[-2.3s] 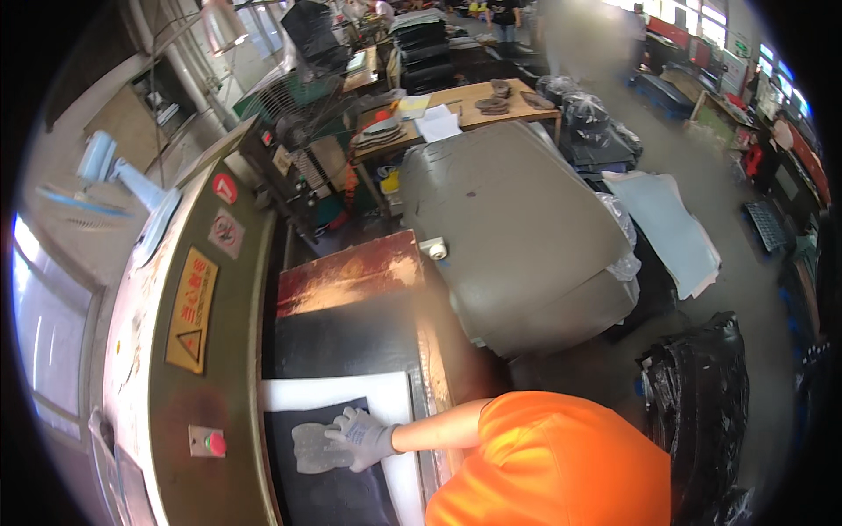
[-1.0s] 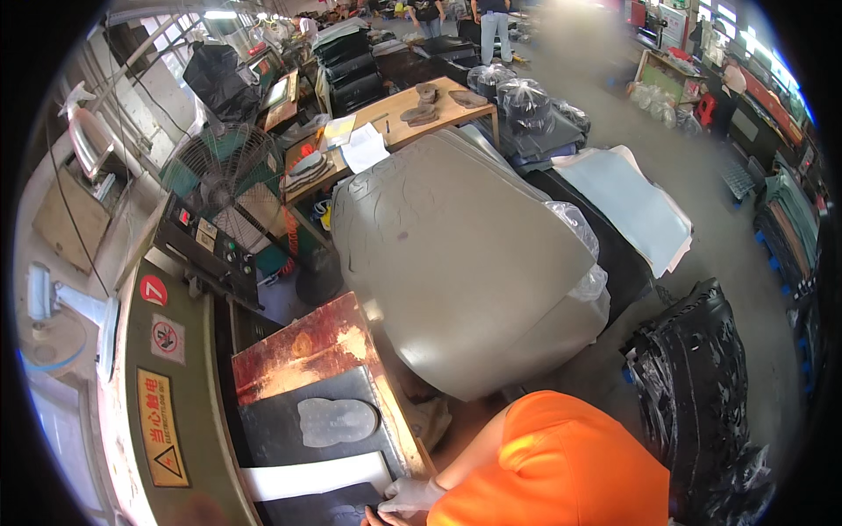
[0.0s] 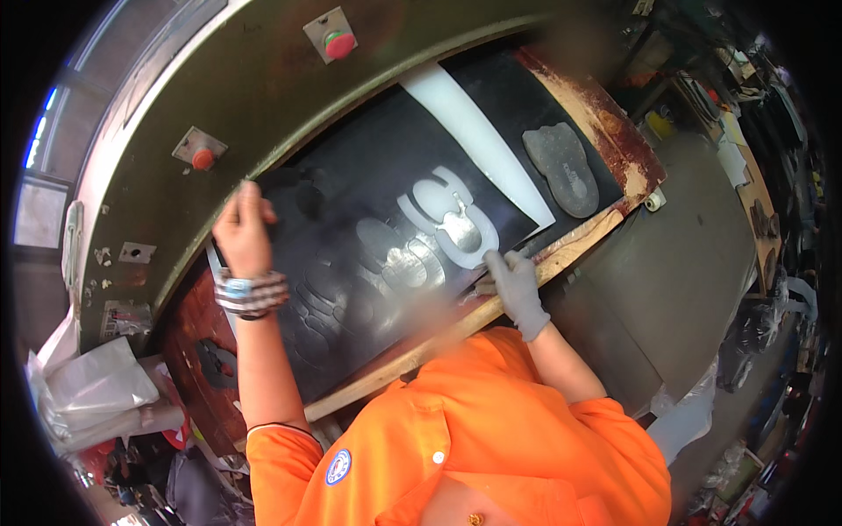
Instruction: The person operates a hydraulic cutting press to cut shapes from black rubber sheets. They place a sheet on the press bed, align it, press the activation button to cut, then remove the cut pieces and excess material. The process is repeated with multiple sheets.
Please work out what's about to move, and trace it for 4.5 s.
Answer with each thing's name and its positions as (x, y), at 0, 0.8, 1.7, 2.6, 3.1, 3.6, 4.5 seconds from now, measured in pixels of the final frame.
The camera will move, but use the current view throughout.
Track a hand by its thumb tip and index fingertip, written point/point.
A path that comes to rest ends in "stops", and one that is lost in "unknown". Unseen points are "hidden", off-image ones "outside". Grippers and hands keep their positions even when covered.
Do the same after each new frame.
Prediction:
black rubber sheet: (375, 237) (370, 237) (364, 241) (350, 229) (358, 235) (372, 219) (355, 251)
bunch of black U-shaped rubber cutouts: (292, 195) (223, 202) (208, 255) (310, 298) (170, 371) (247, 397) (228, 384)
left hand: (252, 187)/(267, 205) (165, 220)/(188, 223) (153, 291)/(178, 296) (255, 318)/(276, 316) (134, 398)/(134, 391) (254, 406)/(240, 397) (273, 358)/(270, 357)
right hand: (484, 252)/(479, 265) (463, 259)/(437, 259) (410, 300)/(396, 287) (352, 322)/(335, 319) (411, 312)/(395, 306) (474, 254)/(466, 259) (564, 189)/(582, 168)

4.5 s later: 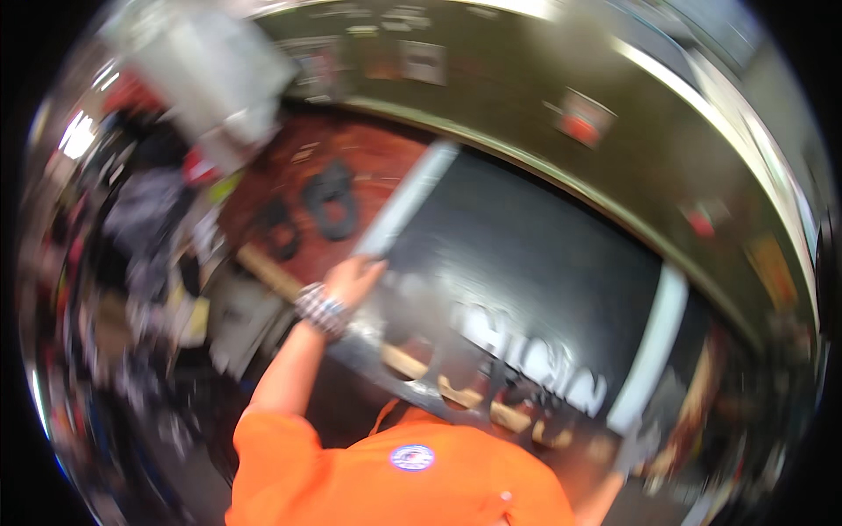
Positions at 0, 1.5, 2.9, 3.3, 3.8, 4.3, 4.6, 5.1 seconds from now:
grey metal cutting die: (662, 405) (662, 405) (481, 187) (510, 204) (554, 193) (554, 193) (554, 193) (527, 213)
black rubber sheet: (513, 289) (527, 252) (527, 270) (517, 282) (526, 264) (553, 223) (540, 237) (518, 275)
red wooden sliding press tray: (480, 283) (480, 283) (480, 283) (480, 283) (492, 290) (515, 263) (515, 264) (509, 277)
left hand: (380, 267)/(371, 259) (417, 211)/(418, 192) (400, 251)/(385, 245) (383, 292)/(369, 283) (405, 239)/(391, 237) (418, 187)/(409, 197) (412, 193)/(403, 206) (385, 255)/(377, 256)
right hand: (639, 419)/(658, 420) (580, 221)/(591, 212) (471, 243)/(500, 204) (507, 258)/(541, 235) (637, 221)/(649, 219) (664, 261)/(669, 262) (641, 313)/(642, 318) (506, 252)/(546, 221)

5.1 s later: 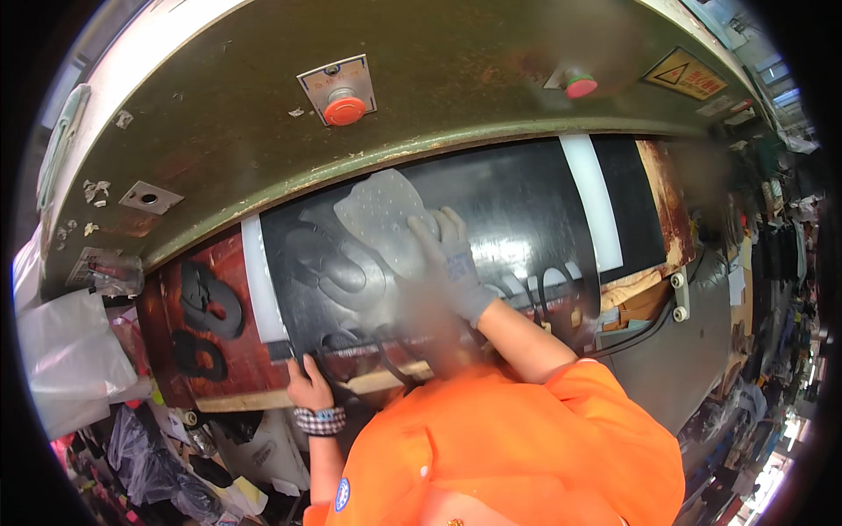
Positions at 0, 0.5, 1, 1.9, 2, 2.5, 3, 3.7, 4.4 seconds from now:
grey metal cutting die: (385, 221) (470, 223) (469, 172) (469, 172) (469, 172) (470, 167) (506, 153) (510, 165) (513, 177)
black rubber sheet: (428, 256) (426, 268) (404, 224) (408, 228) (395, 236) (420, 231) (412, 229) (426, 172) (394, 228)
red wooden sliding press tray: (421, 270) (416, 278) (361, 243) (327, 254) (329, 255) (424, 224) (426, 214) (439, 175) (423, 228)
left hand: (305, 354)/(300, 355) (316, 379)/(307, 374) (295, 288)/(298, 301) (300, 275)/(304, 285) (310, 302)/(309, 306) (299, 330)/(291, 332) (289, 309)/(286, 313) (260, 226)/(261, 235) (268, 301)/(269, 297)
right hand: (398, 271)/(411, 215) (477, 279)/(500, 224) (579, 112)/(577, 102) (591, 204)/(597, 204) (581, 203)/(596, 195) (494, 207)/(502, 180) (504, 184)/(534, 147) (554, 148)/(560, 148) (514, 230)/(542, 196)

